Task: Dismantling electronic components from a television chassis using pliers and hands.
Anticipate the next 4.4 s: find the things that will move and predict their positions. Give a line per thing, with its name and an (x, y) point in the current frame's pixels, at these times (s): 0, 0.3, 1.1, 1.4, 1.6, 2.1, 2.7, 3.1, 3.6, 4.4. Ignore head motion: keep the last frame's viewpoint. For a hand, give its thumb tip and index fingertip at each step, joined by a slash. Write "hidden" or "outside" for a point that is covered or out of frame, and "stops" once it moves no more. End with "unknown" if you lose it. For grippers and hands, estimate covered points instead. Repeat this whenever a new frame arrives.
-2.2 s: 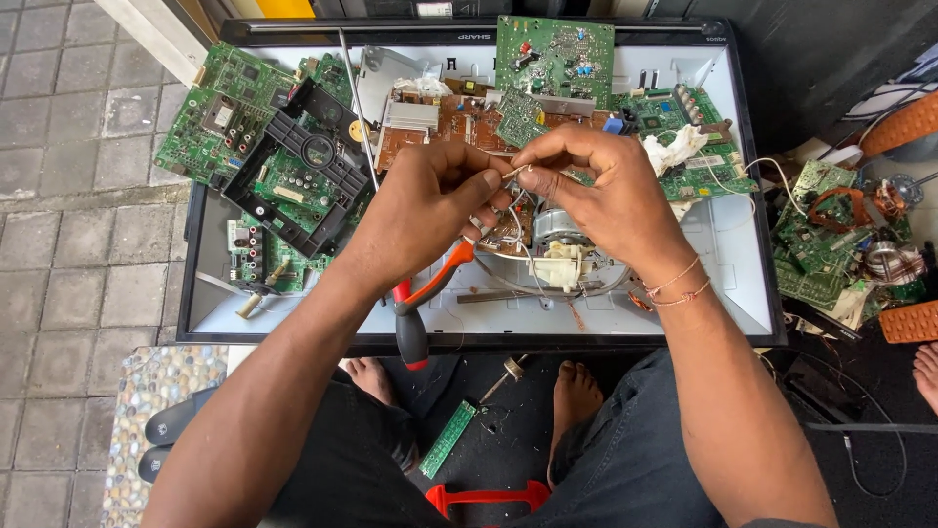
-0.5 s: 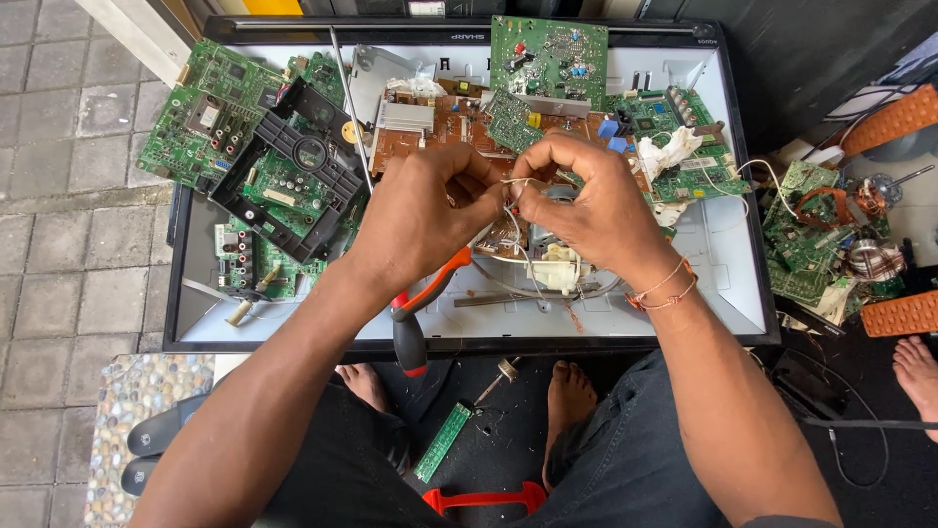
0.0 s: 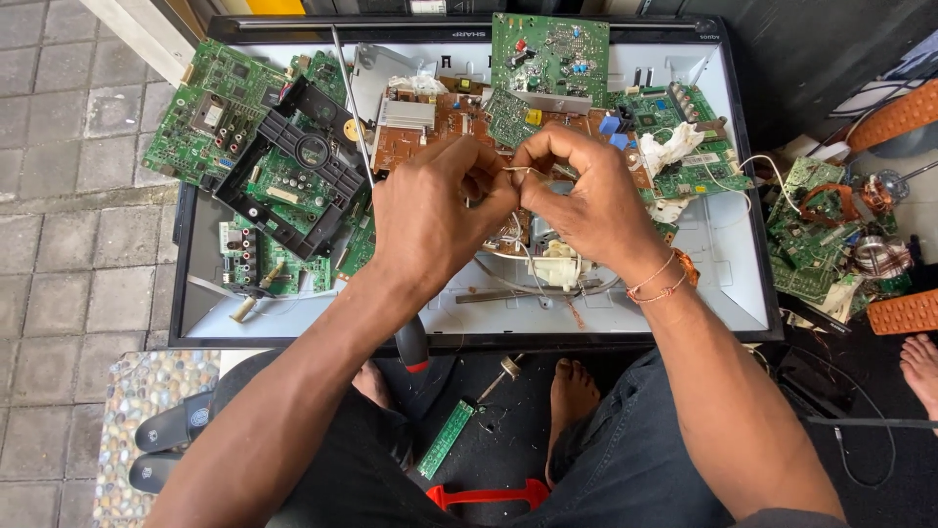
left hand: (502, 180)/(498, 181) (504, 177)/(502, 175) (501, 180)/(510, 175) (508, 185)/(502, 177) (505, 176)/(501, 173) (505, 170)/(501, 180) (499, 170)/(503, 171) (503, 163)/(500, 167) (500, 169)/(499, 175) (500, 163)/(495, 161)
right hand: (506, 179)/(511, 172) (508, 173)/(514, 169) (522, 180)/(520, 179) (519, 177)/(519, 179) (513, 176)/(514, 181) (524, 170)/(519, 179) (520, 168)/(514, 172) (516, 163)/(515, 165) (507, 164)/(510, 161) (519, 165)/(512, 158)

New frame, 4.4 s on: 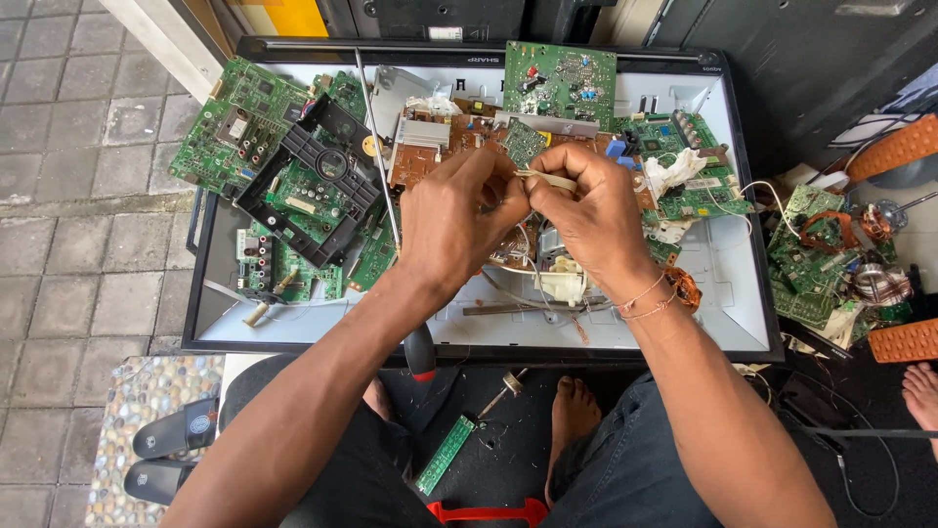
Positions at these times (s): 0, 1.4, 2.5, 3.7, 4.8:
small green circuit board with white ribbon cable: (523, 148) (536, 162) (534, 180) (528, 195) (534, 180)
right hand: (533, 185)/(526, 179) (539, 175)/(534, 171) (515, 178)/(516, 175) (524, 175)/(519, 167) (507, 184)/(509, 180)

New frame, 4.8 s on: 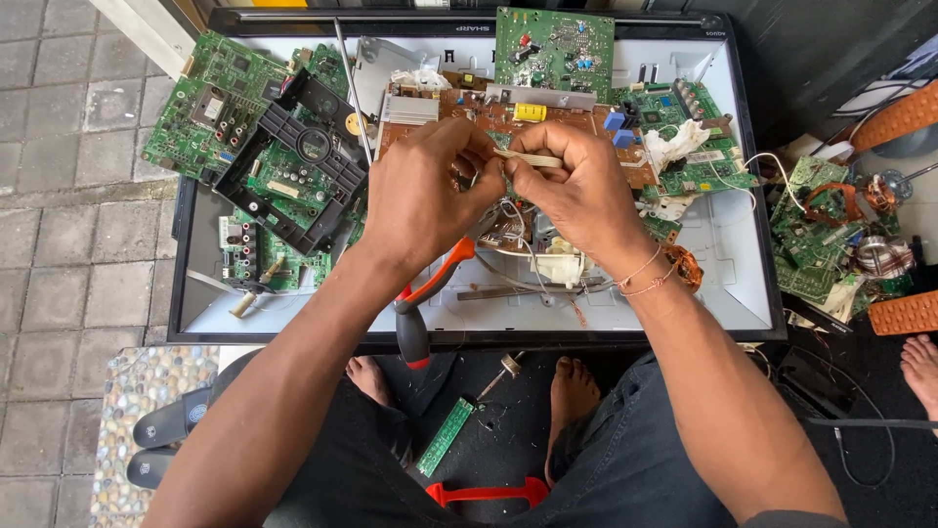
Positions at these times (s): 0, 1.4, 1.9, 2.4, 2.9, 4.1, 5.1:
small green circuit board with white ribbon cable: (528, 160) (539, 158) (538, 157) (541, 158) (531, 183) (535, 188) (523, 186)
left hand: (493, 165)/(491, 158) (509, 170)/(503, 166) (507, 172)/(497, 172) (516, 165)/(506, 161) (517, 152)/(518, 165) (519, 143)/(522, 141) (510, 143)/(515, 139)
right hand: (499, 164)/(500, 161) (518, 163)/(520, 152) (514, 158)/(516, 152) (517, 160)/(516, 154) (528, 156)/(524, 152) (537, 151)/(526, 152) (528, 150)/(517, 147)

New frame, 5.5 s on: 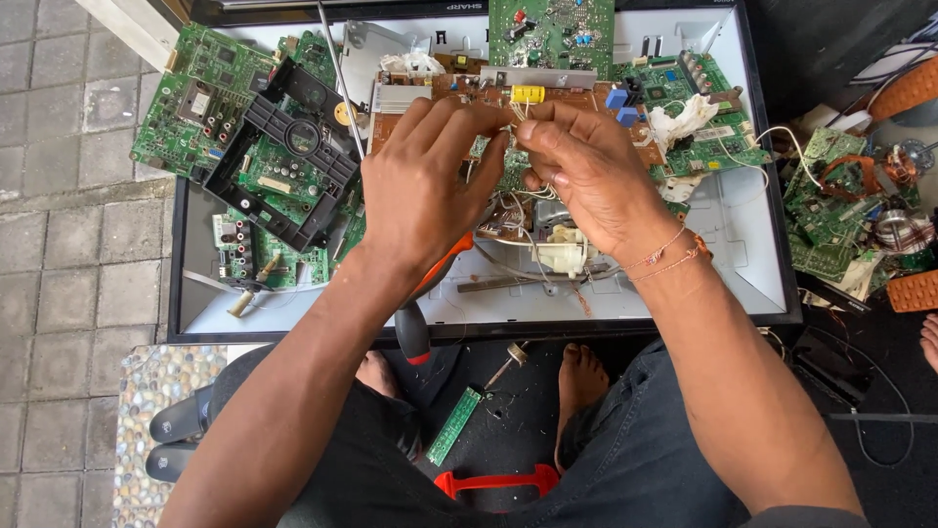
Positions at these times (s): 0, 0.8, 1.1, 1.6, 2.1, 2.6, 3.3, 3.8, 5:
small green circuit board with white ribbon cable: (517, 170) (530, 134) (528, 137) (516, 158) (518, 169) (519, 173) (523, 169) stops
left hand: (500, 125)/(502, 119) (506, 128)/(505, 138) (496, 136)/(505, 142) (488, 116)/(490, 107) (505, 137)/(509, 125) (494, 137)/(495, 140) (501, 119)/(507, 124) (512, 125)/(514, 124) (509, 120)/(516, 110)
right hand: (517, 139)/(521, 136) (511, 136)/(510, 128) (500, 140)/(507, 136) (530, 122)/(527, 117) (524, 135)/(521, 134) (518, 139)/(516, 131) (524, 126)/(521, 118) (530, 125)/(528, 123) (529, 120)/(525, 121)

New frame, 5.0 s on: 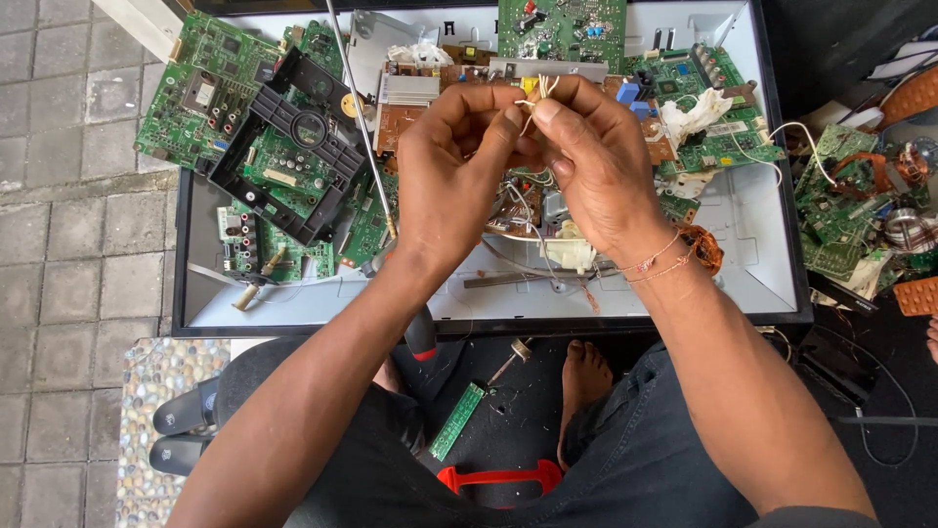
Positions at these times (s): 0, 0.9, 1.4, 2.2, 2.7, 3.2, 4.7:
small green circuit board with white ribbon cable: (533, 161) (527, 166) (513, 170) (513, 184) (516, 197) (532, 211) (538, 195)
left hand: (517, 112)/(523, 102) (513, 112)/(515, 126) (510, 115)/(513, 115) (510, 136)/(513, 127) (509, 134)/(514, 128) (527, 150)/(529, 142) (538, 107)/(535, 110)
right hand: (537, 112)/(532, 113) (534, 122)/(532, 116) (533, 121)/(571, 150) (530, 139)/(558, 153) (529, 133)/(549, 144) (546, 150)/(596, 155) (564, 113)/(581, 122)

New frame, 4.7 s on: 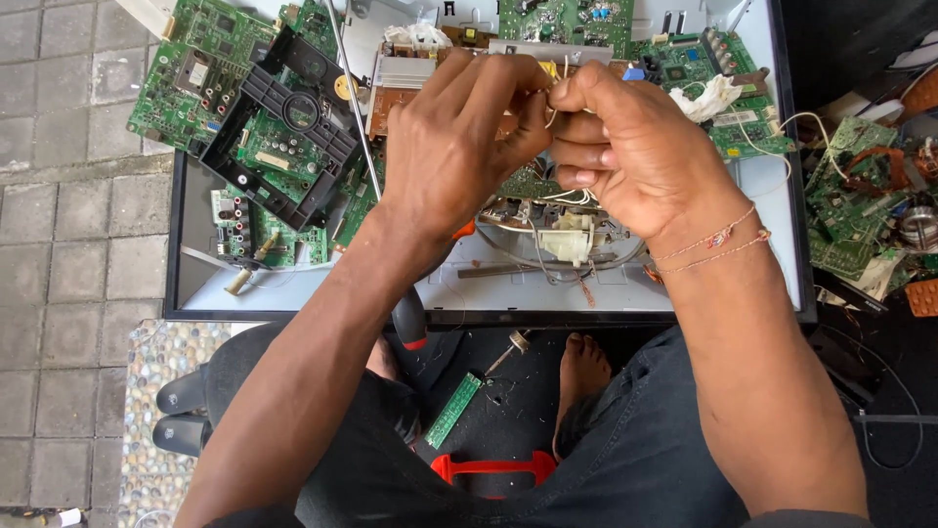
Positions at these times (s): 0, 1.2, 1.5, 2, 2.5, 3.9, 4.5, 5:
small green circuit board with white ribbon cable: (531, 182) (562, 101) (551, 116) (554, 106) (565, 104) (571, 93) (557, 94) (562, 101)
left hand: (531, 89)/(527, 91) (511, 99)/(510, 104) (488, 119)/(490, 125) (484, 94)/(493, 86) (378, 32)/(391, 36) (473, 75)/(473, 99) (503, 107)/(504, 118) (502, 114)/(505, 122)
right hand: (559, 96)/(577, 106) (531, 95)/(543, 99) (520, 113)/(531, 117) (519, 97)/(526, 98) (521, 99)/(534, 99) (545, 84)/(546, 91) (531, 99)/(539, 79) (529, 109)/(537, 113)

